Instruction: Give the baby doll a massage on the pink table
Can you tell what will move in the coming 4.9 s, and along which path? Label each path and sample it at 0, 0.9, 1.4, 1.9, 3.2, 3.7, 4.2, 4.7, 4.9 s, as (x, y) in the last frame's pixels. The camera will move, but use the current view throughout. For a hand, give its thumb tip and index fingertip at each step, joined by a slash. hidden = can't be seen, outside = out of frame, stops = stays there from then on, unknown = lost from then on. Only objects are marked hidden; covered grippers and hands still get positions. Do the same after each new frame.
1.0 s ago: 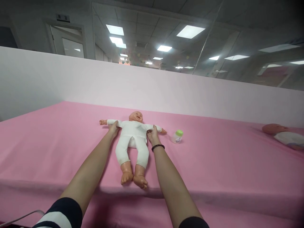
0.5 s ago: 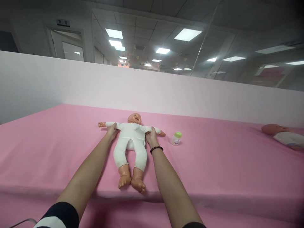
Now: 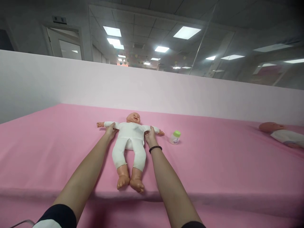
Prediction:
right hand: (150, 127)/(147, 127) (150, 126)/(148, 127) (149, 125)/(147, 127) (149, 125)/(147, 127) (150, 125)/(148, 128) (149, 129)/(149, 129) (149, 128)/(150, 133) (146, 126)/(146, 131) (143, 127)/(143, 128)

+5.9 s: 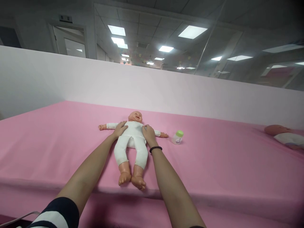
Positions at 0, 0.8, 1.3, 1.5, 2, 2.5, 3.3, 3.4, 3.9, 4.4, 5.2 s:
right hand: (142, 125)/(143, 127) (142, 126)/(143, 127) (142, 126)/(144, 127) (142, 126)/(144, 127) (144, 127)/(143, 128) (143, 126)/(142, 125) (137, 130)/(139, 127) (137, 130)/(138, 127) (137, 130)/(138, 127) (139, 129)/(139, 127) (139, 128)/(139, 127)

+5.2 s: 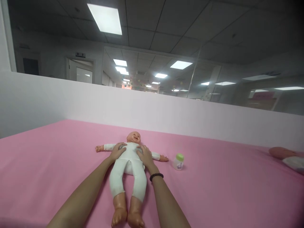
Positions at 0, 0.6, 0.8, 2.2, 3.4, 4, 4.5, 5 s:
baby doll in white outfit: (130, 159) (129, 158) (129, 158) (132, 149) (132, 161) stops
left hand: (125, 148)/(126, 145) (125, 148)/(126, 145) (125, 149)/(126, 146) (134, 134)/(131, 131) (134, 135)/(133, 132) stops
right hand: (138, 150)/(137, 148) (138, 151)/(137, 148) (138, 151)/(137, 149) (139, 133)/(139, 133) stops

